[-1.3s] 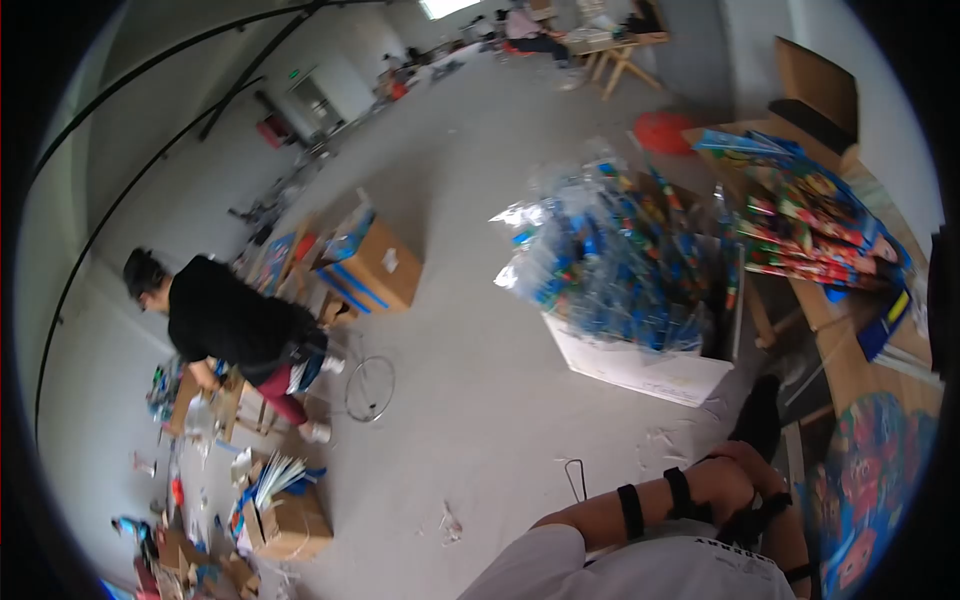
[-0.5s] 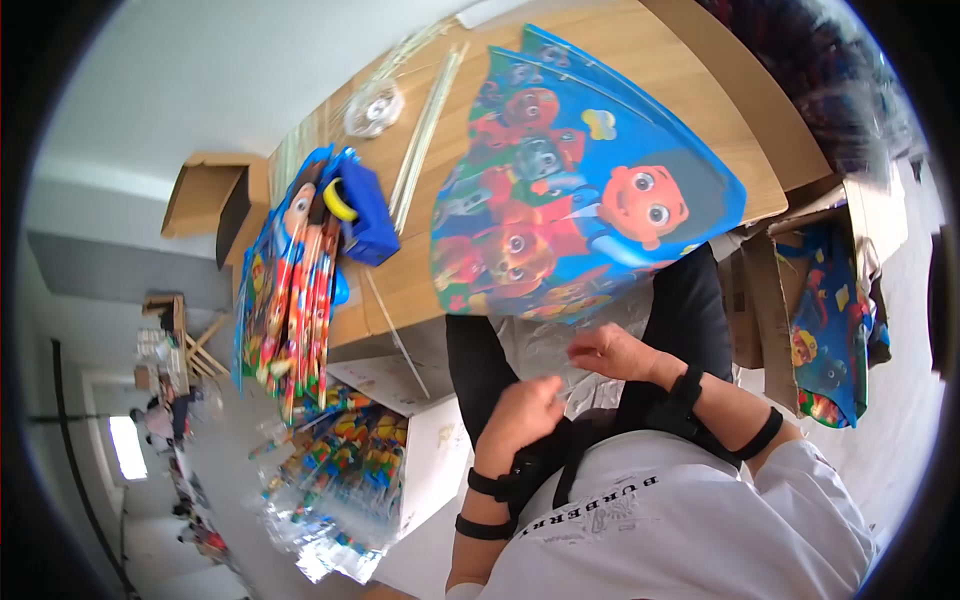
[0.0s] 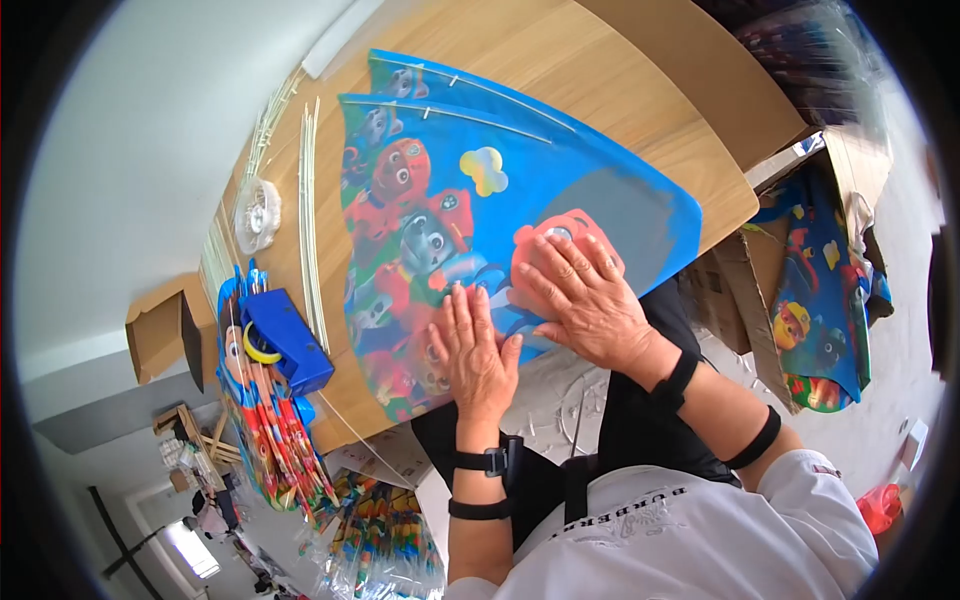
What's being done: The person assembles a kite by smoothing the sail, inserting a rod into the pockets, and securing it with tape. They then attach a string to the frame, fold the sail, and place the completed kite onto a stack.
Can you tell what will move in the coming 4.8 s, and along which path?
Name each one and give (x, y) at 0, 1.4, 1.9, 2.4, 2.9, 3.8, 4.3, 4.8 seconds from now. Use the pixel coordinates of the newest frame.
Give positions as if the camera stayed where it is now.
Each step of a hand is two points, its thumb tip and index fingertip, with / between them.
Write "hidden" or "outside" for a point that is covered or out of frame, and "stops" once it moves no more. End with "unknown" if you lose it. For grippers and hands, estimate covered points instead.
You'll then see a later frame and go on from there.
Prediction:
left hand: (520, 331)/(477, 288) (481, 377)/(438, 344) (399, 332)/(369, 300) (391, 326)/(362, 296) (414, 382)/(375, 363) (393, 358)/(350, 344) (377, 335)/(355, 329) (372, 325)/(357, 323)
right hand: (541, 333)/(531, 267) (522, 358)/(513, 308) (522, 291)/(509, 234) (550, 253)/(545, 193) (611, 284)/(636, 226) (625, 208)/(635, 155) (635, 200)/(645, 163) (629, 202)/(628, 170)

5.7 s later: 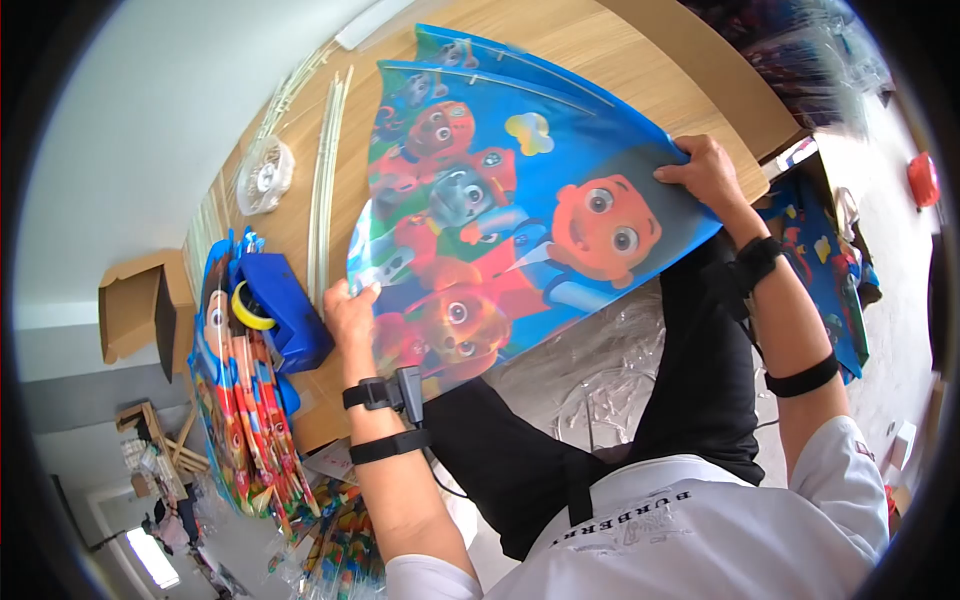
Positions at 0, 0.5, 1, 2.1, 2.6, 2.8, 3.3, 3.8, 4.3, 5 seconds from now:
blue cartoon kite sail: (502, 217) (500, 218) (495, 224) (500, 222) (499, 228) (497, 220) (509, 225) (525, 227) (513, 222) (503, 219)
left hand: (374, 284)/(368, 283) (374, 286)/(367, 281) (373, 286)/(368, 280) (531, 292)/(491, 248) (420, 307)/(381, 280) (405, 306)/(368, 281) (551, 289)/(506, 246) (406, 306)/(360, 287) (331, 279)/(320, 276) (324, 272)/(321, 273)
right hand: (662, 174)/(664, 150) (656, 163)/(668, 144) (577, 113)/(590, 103) (565, 256)/(564, 192) (642, 186)/(651, 130) (641, 184)/(651, 130) (583, 258)/(571, 203) (650, 174)/(651, 128) stops

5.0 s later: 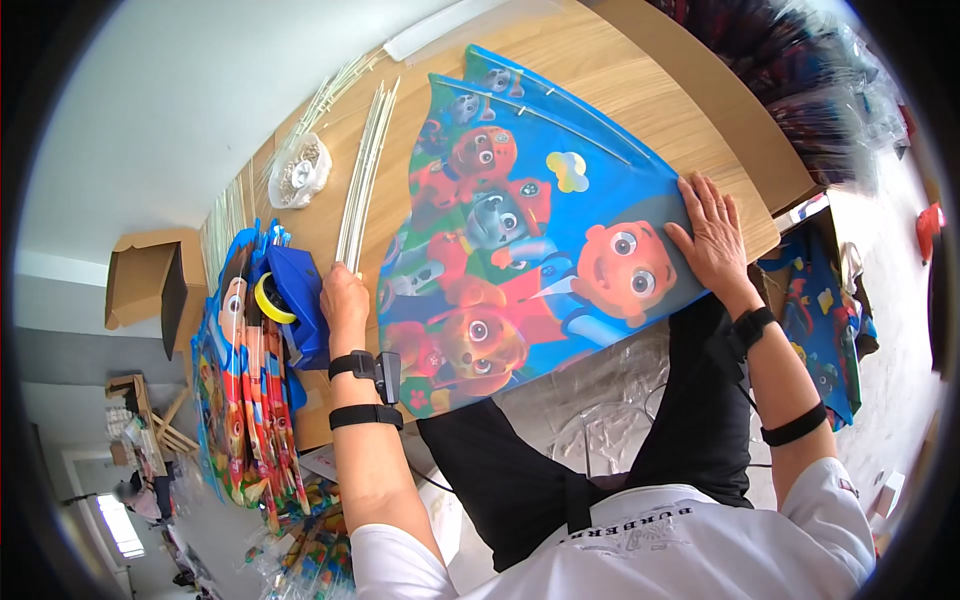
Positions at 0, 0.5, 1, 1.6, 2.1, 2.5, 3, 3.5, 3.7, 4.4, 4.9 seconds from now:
thin white kite rod: (365, 180) (374, 192) (582, 313) (587, 311) (584, 294) (584, 295) (592, 291) (626, 275) (631, 270) (639, 267) (621, 281)
left hand: (352, 276)/(348, 276) (374, 294)/(372, 292) (458, 352)/(456, 351) (452, 356)/(446, 352) (438, 360)/(432, 362) (439, 363)/(431, 362) (441, 361)/(434, 360) (483, 340)/(474, 340) (492, 338)/(482, 338) (501, 332)/(491, 332) (541, 358)/(519, 317)
right hand: (669, 225)/(685, 181) (672, 226)/(690, 182) (664, 270)/(657, 250) (657, 288)/(658, 282) (617, 284)/(620, 276) (608, 286)/(618, 279) (604, 288)/(615, 272) (609, 284)/(619, 272) (611, 284)/(616, 268) (613, 287)/(618, 269) (605, 290)/(616, 277)

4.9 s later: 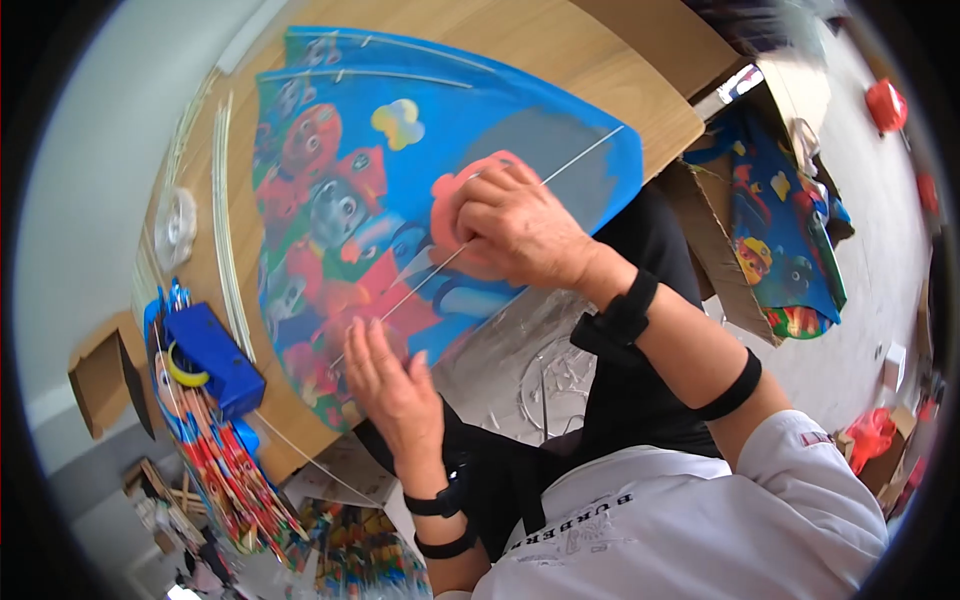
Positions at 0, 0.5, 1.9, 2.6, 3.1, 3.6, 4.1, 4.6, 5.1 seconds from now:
thin white kite rod: (473, 244) (453, 253) (453, 248) (430, 264) stops
left hand: (421, 351)/(375, 319) (434, 344)/(373, 315) (391, 352)/(333, 334) (198, 453)/(205, 423) (264, 400)/(255, 400) (194, 456)/(189, 444) (203, 460)/(207, 456) (268, 438)/(267, 440) outside
right hand: (464, 256)/(474, 236) (463, 247)/(468, 235) (466, 227)/(483, 239) (413, 599)/(387, 587) outside (483, 560)/(459, 572) (414, 593)/(404, 559) (434, 553)/(427, 523) unknown

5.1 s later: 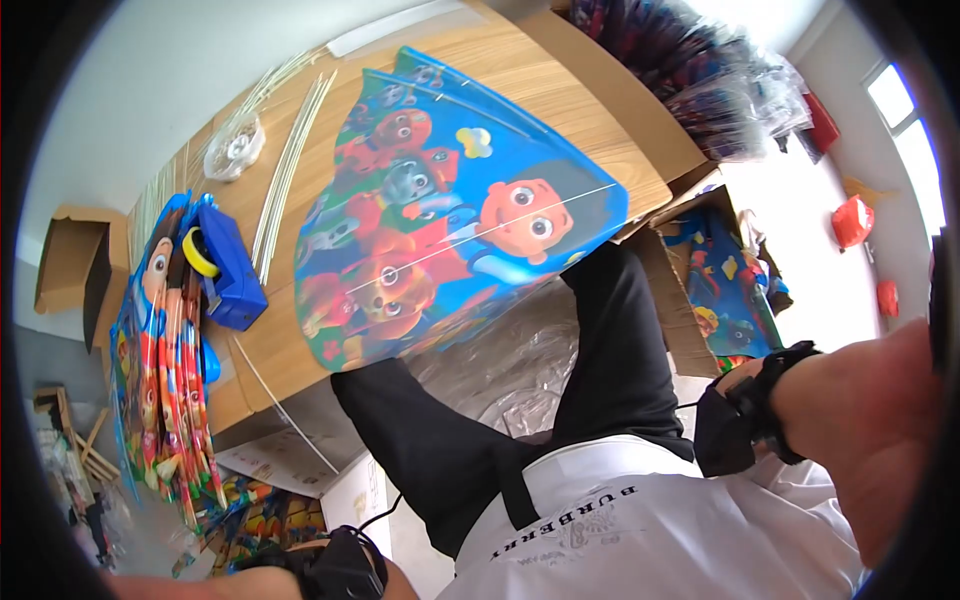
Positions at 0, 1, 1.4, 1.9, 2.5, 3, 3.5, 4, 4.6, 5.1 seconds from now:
thin white kite rod: (279, 408) (279, 408) (279, 408) (279, 408) (280, 413) (310, 446) (307, 449) (309, 440) (317, 465) (310, 456)
strip of clear tape: hidden hidden hidden hidden hidden hidden hidden (217, 297) (252, 419) (304, 470)
left hand: (149, 489)/(138, 468) (149, 463)/(138, 409) (305, 228)/(293, 219) (282, 253)/(274, 259) (297, 419)/(288, 427) (386, 515)/(386, 526) (195, 355)/(203, 354) (213, 293)/(213, 297) (290, 473)/(290, 481) (398, 586)/(398, 592)

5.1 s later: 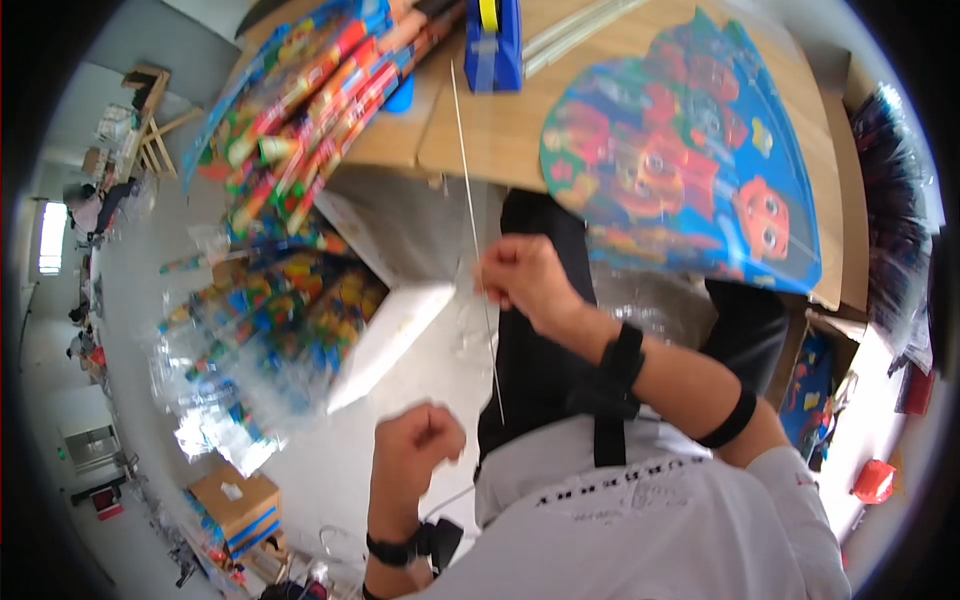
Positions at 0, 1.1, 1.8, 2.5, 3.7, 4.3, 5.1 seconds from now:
thin white kite rod: (475, 240) (472, 150) stops
strip of clear tape: (468, 247) (462, 190) (470, 198) (683, 234) (755, 242) (746, 234) (766, 250)
left hand: (457, 434)/(453, 440) (451, 405)/(442, 411) (444, 406)/(444, 403) (468, 292)/(467, 291) (594, 152)/(586, 128) (620, 168)/(604, 136) unknown
right hand: (473, 265)/(480, 275) (492, 43)/(497, 52) (486, 50)/(491, 54) (828, 199)/(828, 203) (832, 279)/(830, 280) (842, 280)/(834, 280) (845, 282)/(834, 283)

